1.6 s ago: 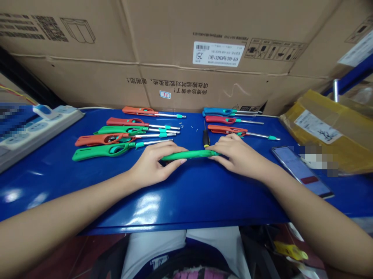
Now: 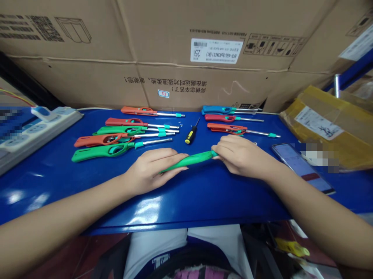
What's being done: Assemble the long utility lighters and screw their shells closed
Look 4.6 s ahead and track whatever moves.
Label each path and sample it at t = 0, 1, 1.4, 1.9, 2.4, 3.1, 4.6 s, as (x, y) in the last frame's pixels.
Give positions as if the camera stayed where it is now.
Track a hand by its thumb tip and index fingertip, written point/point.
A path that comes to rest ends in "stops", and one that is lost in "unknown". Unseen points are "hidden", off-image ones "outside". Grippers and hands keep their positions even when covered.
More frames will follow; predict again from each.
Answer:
green utility lighter: (196, 159) (197, 155) (195, 145) (197, 150) (197, 160) (201, 167) (209, 165)
black and yellow screwdriver: (191, 134) (191, 134) (191, 134) (191, 134) (191, 134) (198, 138) (210, 136)
left hand: (184, 170)/(191, 159) (187, 164)/(193, 156) (177, 142)/(178, 151) (183, 156)/(186, 151) (184, 167)/(191, 150) (184, 174)/(189, 164) (187, 162)/(189, 155)
right hand: (215, 155)/(215, 155) (212, 155)/(211, 155) (211, 150)/(209, 148) (214, 150)/(212, 150) (205, 156)/(197, 147) (200, 141)/(190, 138) (218, 122)/(215, 125)

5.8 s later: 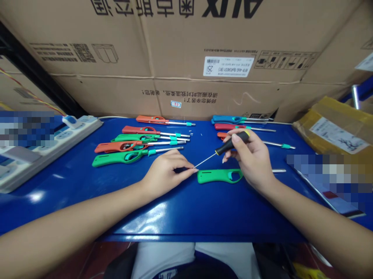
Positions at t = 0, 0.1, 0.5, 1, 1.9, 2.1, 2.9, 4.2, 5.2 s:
black and yellow screwdriver: (226, 147) (226, 148) (226, 160) (239, 153) (229, 156) (217, 152) (227, 154) (223, 154) (223, 161)
left hand: (198, 171)/(196, 171) (198, 173)/(196, 173) (199, 174)/(197, 174) (204, 188)/(207, 165) (204, 185)/(208, 172) (204, 185)/(208, 173) (208, 185)/(212, 172) stops
right hand: (233, 136)/(231, 135) (231, 140)/(230, 137) (223, 164)/(222, 154) (242, 147)/(239, 141) (221, 158)/(221, 138) (209, 158)/(204, 134) (216, 154)/(218, 131) (227, 150)/(210, 124) (217, 164)/(209, 151)

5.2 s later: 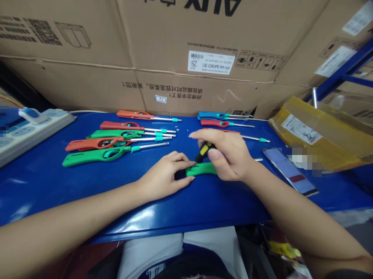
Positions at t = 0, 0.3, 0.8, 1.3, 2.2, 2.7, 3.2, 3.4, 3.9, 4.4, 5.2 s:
green utility lighter: (207, 168) (207, 170) (207, 168) (203, 169) (202, 170) (199, 171) (197, 170) (198, 170) (195, 172) (197, 170) (202, 169)
black and yellow screwdriver: (203, 152) (208, 151) (203, 150) (200, 153) (202, 147) (199, 151) (195, 158) (197, 150) (201, 155) (199, 154) (202, 151)
right hand: (199, 156)/(191, 143) (197, 157)/(195, 141) (207, 148)/(190, 131) (200, 156)/(185, 138) (193, 153)/(188, 133) (191, 157)/(185, 141) (188, 166)/(179, 149) (197, 158)/(184, 136) (193, 160)/(188, 146) (199, 160)/(186, 139) (201, 152)/(184, 132)

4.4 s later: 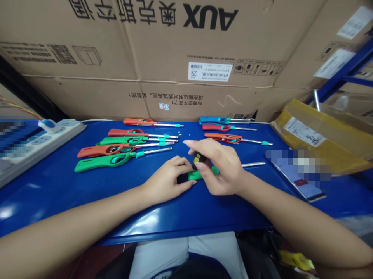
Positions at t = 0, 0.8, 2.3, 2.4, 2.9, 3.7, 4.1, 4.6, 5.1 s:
green utility lighter: (199, 174) (204, 173) (204, 122) (212, 120) (220, 123) stops
black and yellow screwdriver: (199, 159) (201, 157) (238, 127) (234, 132) (230, 138) (210, 155) (209, 155) (207, 161) (212, 147)
orange lighter cover half: (220, 135) (220, 135) (220, 135) (220, 135) (219, 136) (191, 155) (185, 153) (190, 152) (197, 187)
orange lighter shell half: (224, 139) (224, 139) (224, 139) (224, 139) (221, 140) (194, 167) (188, 167) (192, 162) (192, 162)
lighter inner mechanism with metal nozzle: (242, 139) (242, 139) (242, 139) (242, 139) (270, 141) (200, 167) (200, 167) (195, 163) (195, 163)
left hand: (196, 181)/(198, 176) (196, 180)/(199, 174) (193, 127)/(190, 125) (200, 125)/(199, 121) (214, 125)/(212, 120) (180, 156)/(185, 152) (180, 155)/(183, 152) (175, 153)/(180, 148) (184, 178)/(189, 179)
right hand: (200, 164)/(186, 145) (201, 157)/(184, 139) (232, 129)/(227, 124) (228, 136)/(223, 129) (223, 143)/(219, 139) (195, 161)/(194, 145) (202, 158)/(203, 157) (197, 171)/(198, 158) (207, 150)/(201, 146)

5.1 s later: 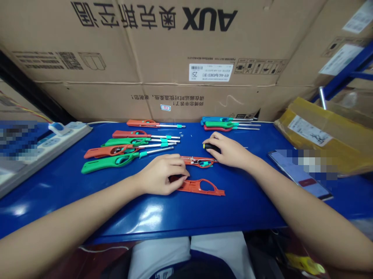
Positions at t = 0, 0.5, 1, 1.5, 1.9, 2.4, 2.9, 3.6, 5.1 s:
orange lighter cover half: (198, 187) (196, 183) (196, 183) (196, 183) (196, 183) (196, 183) (196, 183) (198, 186) (195, 172)
orange lighter shell half: (196, 162) (188, 162) (190, 163) (191, 162) (190, 163) (191, 153) stops
lighter inner mechanism with metal nozzle: (205, 163) (199, 163) (200, 162) (197, 163) (196, 167) (198, 167) (199, 166) (204, 168) (203, 168)
left hand: (185, 178)/(191, 179) (185, 163)/(189, 158) (188, 167)/(186, 161) (190, 165)/(189, 165) (186, 171)/(183, 172) (183, 170)/(180, 170) (180, 168)/(184, 165) (184, 182)/(188, 171) (188, 177)/(190, 168)
right hand: (208, 150)/(202, 146) (199, 169)/(199, 166) (198, 168)/(200, 162) (194, 166)/(198, 164) (194, 171)/(201, 171) (197, 170)/(202, 169) (207, 167)/(206, 161) (214, 162)/(213, 162) (217, 168)/(216, 168)

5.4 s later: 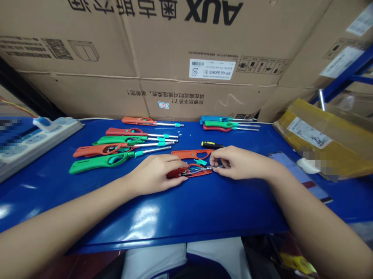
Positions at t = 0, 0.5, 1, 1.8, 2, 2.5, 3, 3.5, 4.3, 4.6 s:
orange lighter cover half: (195, 172) (187, 173) (187, 173) (187, 173) (187, 173) (187, 173) (192, 173) (193, 173) (197, 172) (197, 172)
lighter inner mechanism with metal nozzle: (202, 168) (199, 164) (193, 165) (192, 163) (192, 163) (195, 166) (198, 169) stops
left hand: (185, 179)/(188, 169) (183, 165)/(191, 160) (184, 169)/(191, 163) (181, 164)/(189, 158) (181, 162)/(189, 157) (184, 167)/(190, 164) (184, 171)/(188, 169) (184, 180)/(189, 168) (186, 177)/(190, 169) (185, 176)/(186, 170)
right hand: (219, 170)/(214, 171) (216, 168)/(214, 168) (201, 172)/(200, 172) (201, 166)/(205, 167) (201, 169)/(206, 169) (205, 168)/(203, 169) (218, 171)/(217, 169) (217, 168)/(214, 168) (213, 168)/(214, 174) (212, 169)/(209, 169)

